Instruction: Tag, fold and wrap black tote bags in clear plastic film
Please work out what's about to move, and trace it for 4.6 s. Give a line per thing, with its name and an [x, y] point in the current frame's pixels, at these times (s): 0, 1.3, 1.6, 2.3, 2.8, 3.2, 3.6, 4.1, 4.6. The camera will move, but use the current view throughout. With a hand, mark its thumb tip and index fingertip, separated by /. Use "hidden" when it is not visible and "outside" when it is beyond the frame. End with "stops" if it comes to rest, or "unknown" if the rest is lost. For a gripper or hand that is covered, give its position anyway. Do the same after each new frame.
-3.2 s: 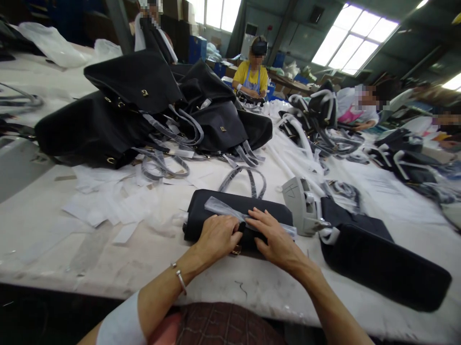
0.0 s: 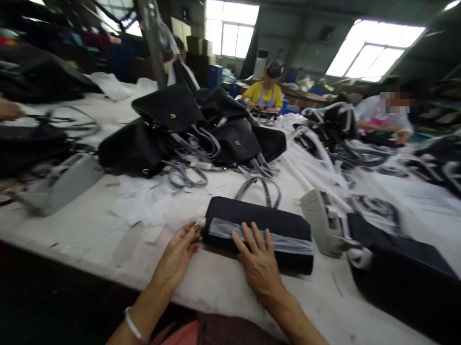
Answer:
clear plastic film strip: [258, 239] hidden hidden [239, 233] [256, 241] [255, 243] [265, 243] [262, 243] [258, 237]

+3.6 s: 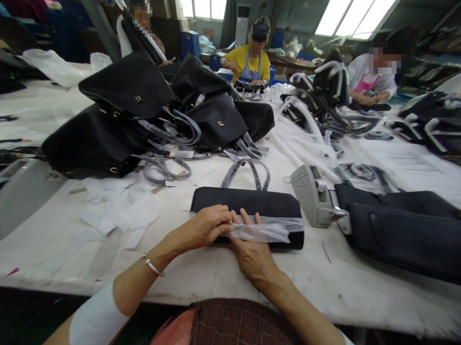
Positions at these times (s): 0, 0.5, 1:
right hand: [235, 238]/[221, 223] [240, 240]/[237, 224] [270, 218]/[262, 217]

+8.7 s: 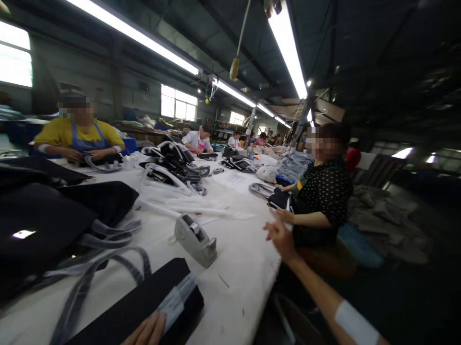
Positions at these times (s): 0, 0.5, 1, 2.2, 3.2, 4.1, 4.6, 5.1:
piece of clear tape: hidden hidden hidden hidden [213, 242] [159, 320] [164, 319] hidden
right hand: [269, 222]/[274, 211] [244, 243]/[241, 242] outside/[134, 342] [315, 302]/[309, 298] [215, 237]/[217, 242] [154, 321]/[172, 319] [163, 310]/[182, 289] [206, 233]/[213, 238]

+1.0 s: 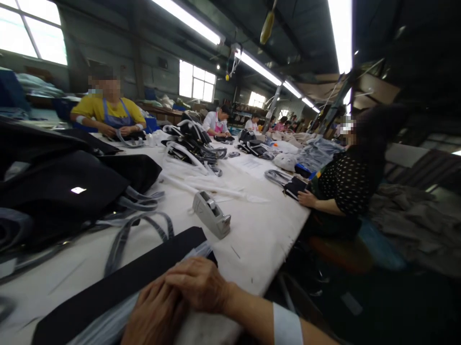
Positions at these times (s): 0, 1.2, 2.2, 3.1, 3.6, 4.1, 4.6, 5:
clear plastic film strip: [137, 305] [140, 313] [140, 310] [142, 312] [142, 312] [146, 308] stops
piece of clear tape: hidden hidden [231, 219] [184, 271] [188, 272] hidden hidden hidden
piece of clear tape: hidden hidden hidden hidden hidden hidden [230, 216] [237, 239]
left hand: [179, 299]/[190, 281] [184, 296]/[189, 271] [182, 296]/[187, 278] [189, 303]/[189, 278] stops
right hand: [182, 291]/[167, 282] [327, 290]/[320, 284] [233, 214]/[234, 219] [181, 271]/[195, 273] [187, 265]/[202, 253] [224, 210]/[230, 216] [230, 211]/[235, 214] [235, 238]/[240, 241]

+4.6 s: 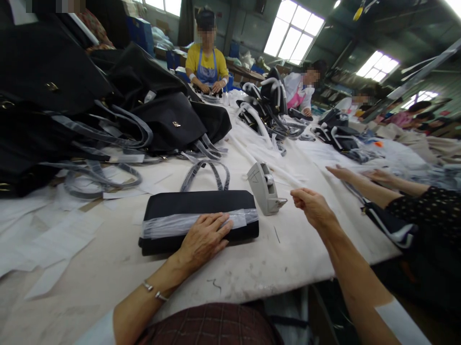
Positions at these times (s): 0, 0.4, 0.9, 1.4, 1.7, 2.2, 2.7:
piece of clear tape: [287, 196] [283, 221] [233, 219] hidden hidden hidden hidden
left hand: [225, 240]/[232, 224] [226, 241]/[232, 225] [227, 239]/[230, 224] [226, 241]/[232, 226] [226, 243]/[233, 224] [161, 208]/[166, 197] [153, 206]/[164, 199]
right hand: [289, 192]/[292, 197] [281, 218]/[285, 224] [236, 223]/[242, 222] [249, 210]/[251, 197] [222, 201]/[225, 187] stops

